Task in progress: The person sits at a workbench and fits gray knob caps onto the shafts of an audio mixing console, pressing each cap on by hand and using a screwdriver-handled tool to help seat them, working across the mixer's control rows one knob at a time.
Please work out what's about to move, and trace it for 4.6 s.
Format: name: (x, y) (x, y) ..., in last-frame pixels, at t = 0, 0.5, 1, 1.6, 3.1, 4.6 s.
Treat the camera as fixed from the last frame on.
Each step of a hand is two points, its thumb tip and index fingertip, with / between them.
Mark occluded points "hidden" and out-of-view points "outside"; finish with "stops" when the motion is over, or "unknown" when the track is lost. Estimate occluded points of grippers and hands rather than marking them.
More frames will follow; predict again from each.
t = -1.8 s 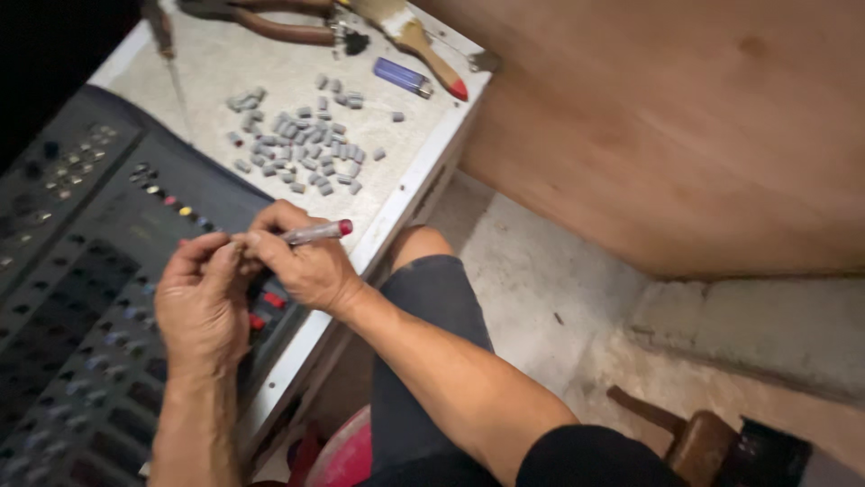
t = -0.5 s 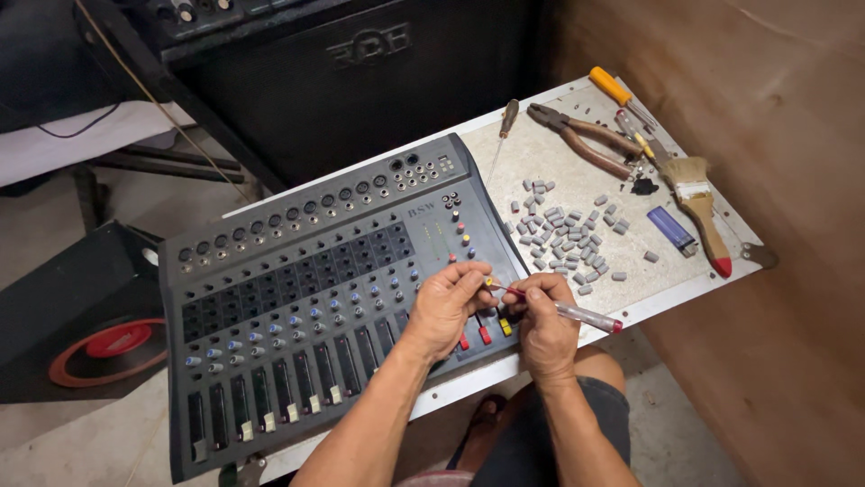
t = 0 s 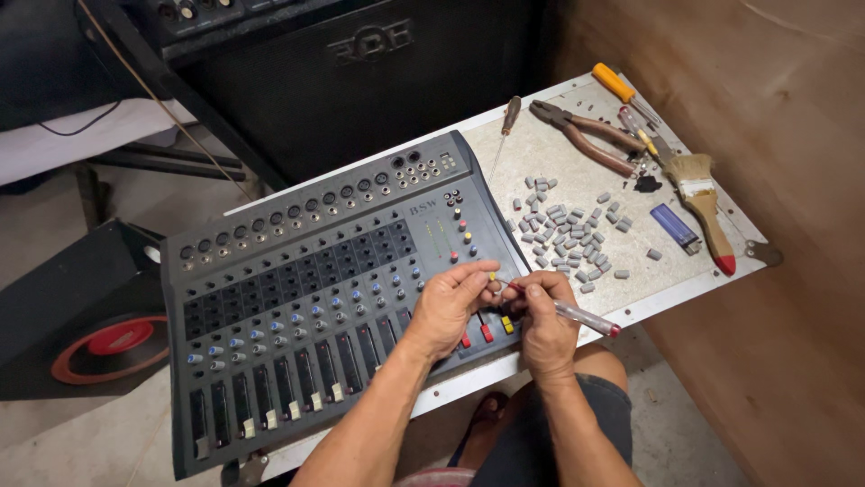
clear tester screwdriver with red cap: (565, 310) (562, 311) (583, 300) (579, 300) (582, 292) (573, 298)
right hand: (534, 287)/(524, 283) (529, 288)/(520, 284) (557, 280)/(544, 281) (556, 279)/(542, 279) (557, 274)/(544, 281) (545, 276)/(533, 273)

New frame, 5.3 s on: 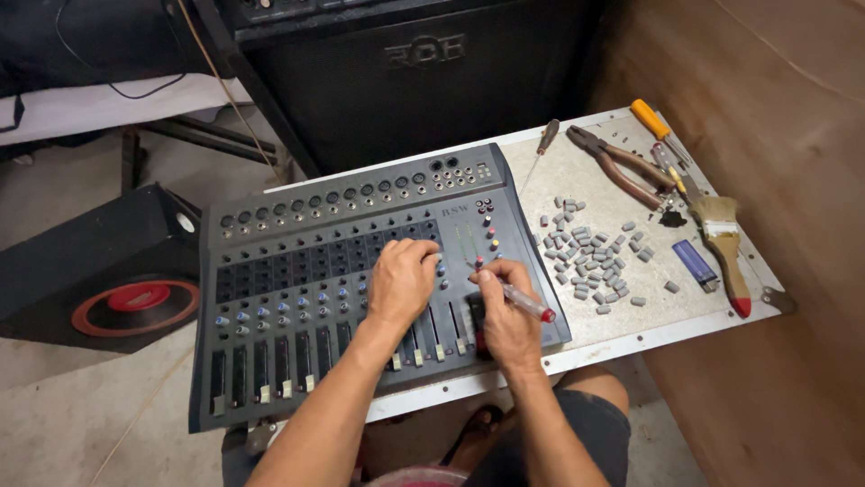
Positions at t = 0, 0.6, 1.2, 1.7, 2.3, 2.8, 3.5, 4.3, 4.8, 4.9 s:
clear tester screwdriver with red cap: (516, 296) (507, 299) (508, 298) (508, 296) (511, 297) (510, 297) (521, 299) (578, 311) (597, 321) (599, 322)
left hand: (434, 257)/(433, 250) (439, 259)/(439, 250) (437, 255)/(438, 250) (438, 255)/(438, 251) (434, 254)/(435, 252) (435, 255)/(436, 251) (434, 255)/(435, 254) (519, 289)/(517, 283) (562, 279)/(564, 273) (565, 272)/(568, 271)
right hand: (487, 274)/(486, 275) (479, 279)/(478, 281) (479, 278)/(479, 281) (479, 277)/(478, 278) (481, 278)/(480, 280) (480, 278)/(479, 279) (495, 278)/(492, 275) (556, 286)/(555, 282) (592, 288)/(594, 283) (593, 288)/(595, 283)

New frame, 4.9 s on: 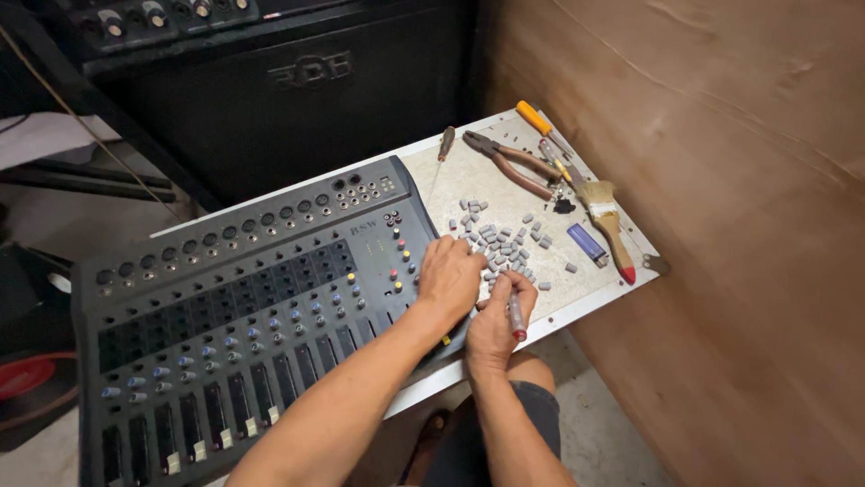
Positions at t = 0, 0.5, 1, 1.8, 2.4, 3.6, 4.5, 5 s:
clear tester screwdriver with red cap: (515, 310) (522, 306) (524, 295) (417, 340) (231, 391) (183, 431) (187, 413) (182, 409)
gray knob cap with yellow top: hidden hidden hidden (294, 310) (142, 376) (50, 411) (73, 389) (56, 396)
left hand: (478, 269)/(481, 267) (481, 269)/(479, 266) (479, 264)/(478, 259) (295, 317)/(292, 302) (136, 379)/(142, 367) (21, 420)/(36, 405) (44, 405)/(62, 378) (40, 416)/(53, 384)
right hand: (504, 280)/(506, 274) (508, 274)/(508, 273) (509, 266)/(513, 269) (381, 318)/(378, 313) (186, 393)/(187, 376) (129, 433)/(128, 409) (139, 414)/(135, 393) (132, 409)/(133, 387)

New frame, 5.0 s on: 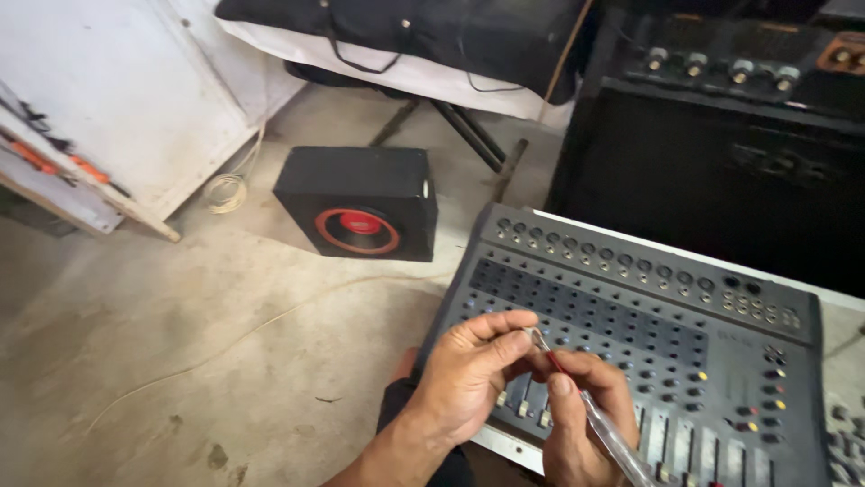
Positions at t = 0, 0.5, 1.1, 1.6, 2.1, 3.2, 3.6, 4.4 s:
clear tester screwdriver with red cap: (592, 414) (635, 448) (631, 444) (623, 450) (622, 448) (609, 438) (644, 451) (590, 453)
gray knob cap with yellow top: (531, 333) (532, 338) (539, 360) (529, 357) (526, 356) (533, 364) (521, 351) (527, 360)
left hand: (517, 338)/(531, 322) (532, 351)/(532, 331) (536, 374)/(535, 354) (514, 356)/(516, 336) (510, 352)/(512, 334) (518, 359)/(526, 349) (504, 343)/(512, 337) (509, 341)/(522, 347)
right hand: (556, 380)/(563, 363) (585, 394)/(586, 382) (577, 394)/(578, 385) (564, 399)/(575, 390) (563, 393)/(574, 389) (557, 389)/(561, 385) (582, 397)/(584, 394) (539, 385)/(548, 384)

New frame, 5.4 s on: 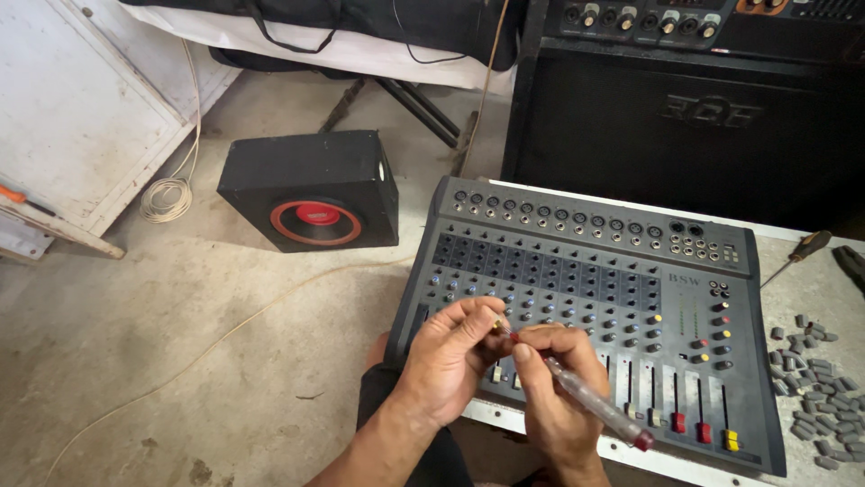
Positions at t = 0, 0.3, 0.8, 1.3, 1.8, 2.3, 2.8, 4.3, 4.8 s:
clear tester screwdriver with red cap: (574, 388) (575, 389) (610, 381) (580, 385) (564, 390) (577, 367) (594, 390) (601, 386) (601, 384)
right hand: (521, 347)/(528, 344) (522, 350)/(527, 344) (560, 344)/(562, 327) (533, 355)/(538, 342) (518, 354)/(523, 346) (533, 347)/(529, 336) (546, 357)/(548, 350) (557, 354)/(560, 343) (557, 354)/(559, 343)

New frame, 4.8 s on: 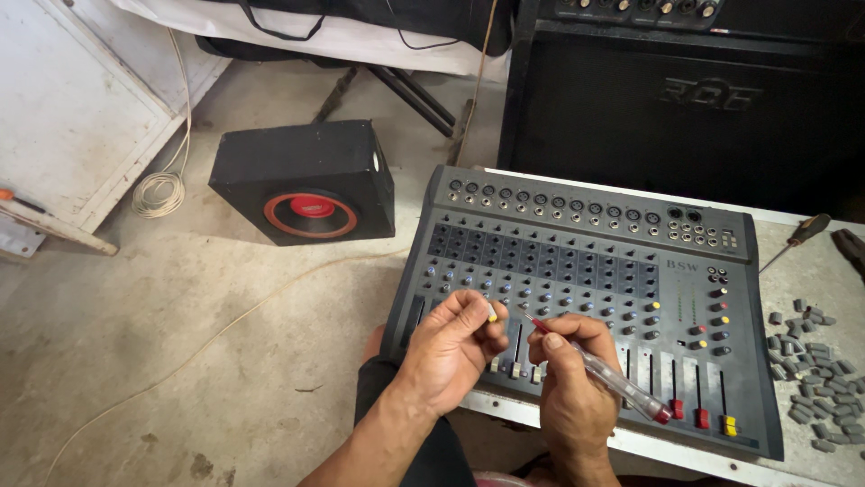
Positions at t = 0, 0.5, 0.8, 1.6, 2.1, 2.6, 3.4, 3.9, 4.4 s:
clear tester screwdriver with red cap: (600, 369) (599, 372) (599, 372) (598, 373) (567, 377) (667, 405) (734, 443) (734, 409) (709, 391)
gray knob cap with yellow top: (491, 314) (497, 309) (497, 307) (495, 313) (502, 318) (501, 321) (632, 357) (649, 309) (639, 301)
left hand: (477, 302)/(480, 306) (479, 306)/(479, 305) (482, 305)/(482, 307) (479, 304)/(483, 303) (487, 310)/(492, 306) (489, 318)/(492, 314) (632, 365)/(631, 350) (645, 313)/(645, 301) (636, 306)/(641, 297)
right hand: (555, 340)/(557, 329) (551, 340)/(552, 329) (550, 340)/(550, 329) (549, 343)/(548, 330) (522, 347)/(524, 339) (632, 363)/(633, 358) (707, 395)/(707, 389) (705, 367)/(706, 361) (687, 354)/(688, 350)

